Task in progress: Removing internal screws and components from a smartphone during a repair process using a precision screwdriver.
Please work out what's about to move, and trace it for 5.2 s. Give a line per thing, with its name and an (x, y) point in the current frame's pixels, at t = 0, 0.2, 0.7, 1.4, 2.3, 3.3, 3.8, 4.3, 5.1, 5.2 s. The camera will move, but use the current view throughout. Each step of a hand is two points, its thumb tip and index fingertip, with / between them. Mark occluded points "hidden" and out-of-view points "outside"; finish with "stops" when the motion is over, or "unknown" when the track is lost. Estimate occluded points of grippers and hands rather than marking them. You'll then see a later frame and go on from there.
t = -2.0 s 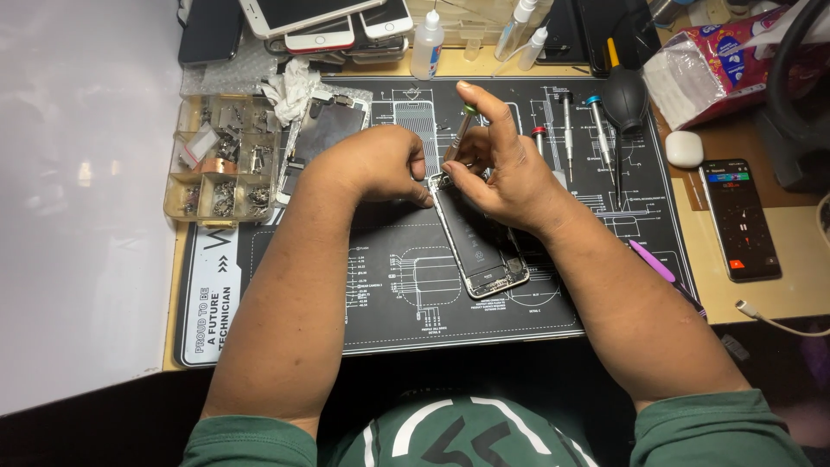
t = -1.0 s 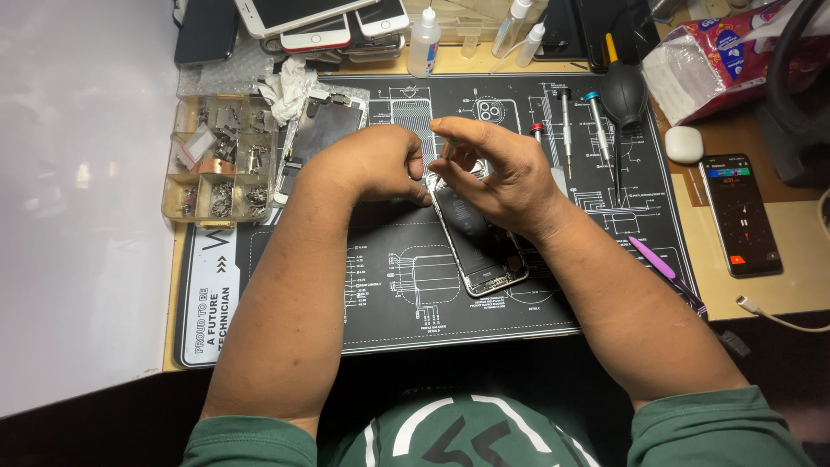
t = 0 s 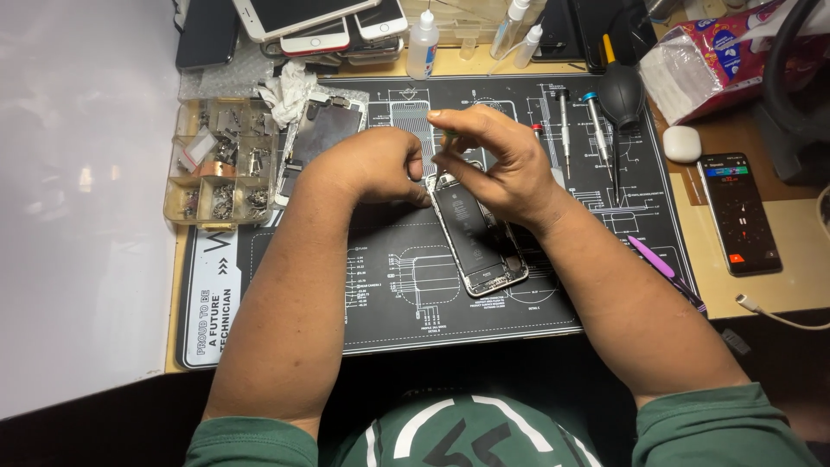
green-capped precision screwdriver: (444, 150) (442, 152) (445, 148) (464, 128) (539, 78) (561, 72) (521, 104) (518, 104) stops
left hand: (426, 208)/(411, 188) (426, 207)/(411, 186) (426, 206)/(411, 185) (425, 204)/(412, 178) (445, 146)/(443, 149) (457, 117)/(463, 106) (467, 183)/(455, 171) (458, 175)/(456, 168) stops
right hand: (439, 157)/(431, 115) (436, 161)/(425, 116) (449, 158)/(436, 102) (458, 151)/(469, 80) (517, 87)/(581, 27) (534, 86)/(600, 16) (508, 119)/(535, 43) (506, 121)/(527, 47) (505, 125)/(525, 50) (503, 130)/(518, 56)

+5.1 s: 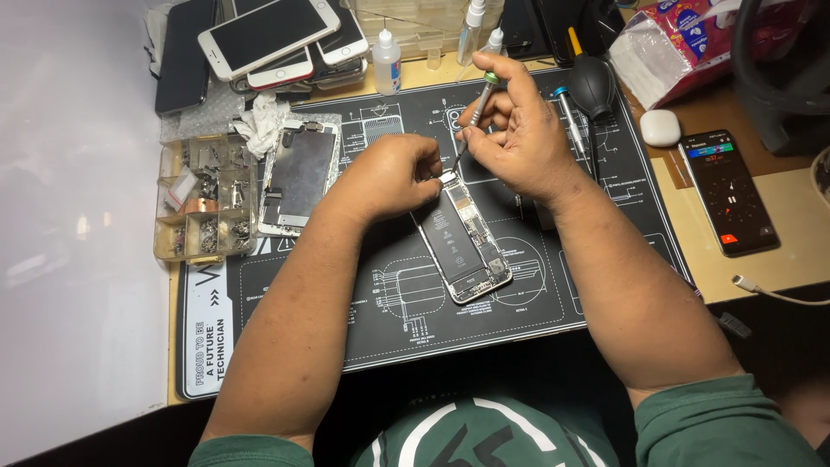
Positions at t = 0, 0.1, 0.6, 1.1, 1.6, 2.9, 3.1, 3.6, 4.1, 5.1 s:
green-capped precision screwdriver: (476, 113) (475, 116) (466, 125) (463, 131) (455, 141) (437, 156) (443, 155) (441, 155) (453, 138) (486, 98)
left hand: (431, 184)/(430, 178) (431, 184)/(431, 178) (429, 182)/(429, 180) (429, 179)/(429, 177) (428, 176)/(426, 178) (434, 166)/(433, 170) (431, 168)/(432, 172) (431, 168)/(431, 174) (434, 167)/(432, 173) (413, 135)/(409, 134)
right hand: (467, 133)/(476, 58) (467, 137)/(469, 65) (459, 143)/(457, 74) (451, 151)/(455, 100) (449, 157)/(446, 112) (431, 160)/(413, 123) (446, 147)/(420, 112) (439, 156)/(418, 114) (453, 156)/(442, 87) (478, 109)/(505, 34)

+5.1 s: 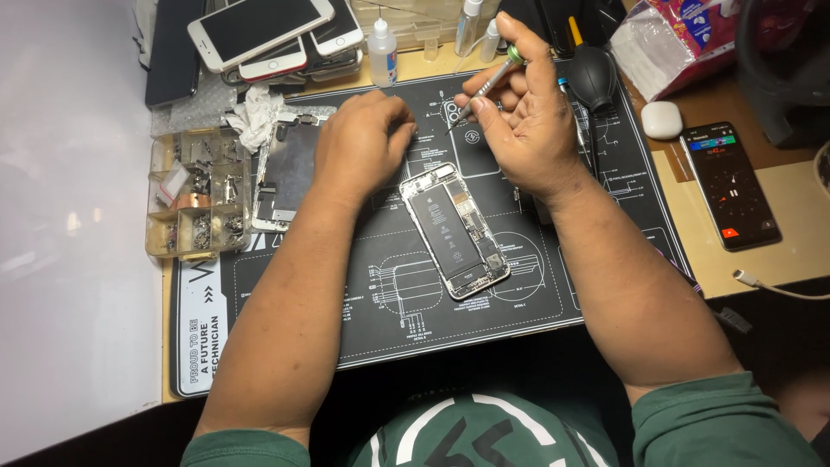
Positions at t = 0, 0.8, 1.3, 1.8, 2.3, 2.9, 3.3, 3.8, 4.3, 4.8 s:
green-capped precision screwdriver: (484, 90) (483, 93) (475, 112) (470, 119) (469, 119) (456, 138) (458, 136) (463, 136) (461, 133) (461, 129)
left hand: (410, 128)/(406, 126) (414, 116)/(417, 121) (421, 133)/(425, 127) stops
right hand: (475, 101)/(503, 22) (474, 106)/(497, 26) (472, 129)/(466, 60) (468, 137)/(453, 75) (467, 137)/(452, 77) (442, 151)/(431, 111) (457, 148)/(431, 106) (451, 145)/(435, 106) (448, 150)/(435, 104) (458, 154)/(441, 83)

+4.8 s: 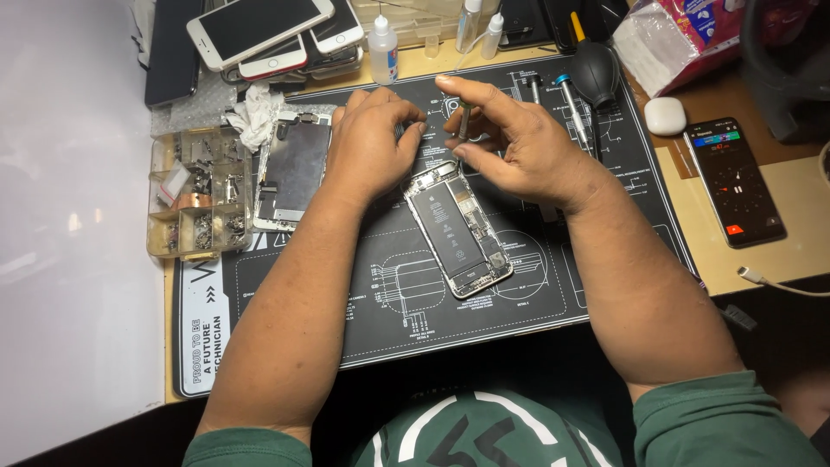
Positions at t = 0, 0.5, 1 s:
green-capped precision screwdriver: (463, 127) (490, 83) (484, 78)
left hand: (421, 126)/(423, 124) (422, 130)/(429, 124) (436, 140)/(433, 127)
right hand: (460, 152)/(442, 81) (479, 93)/(509, 19) (475, 86)/(498, 25)

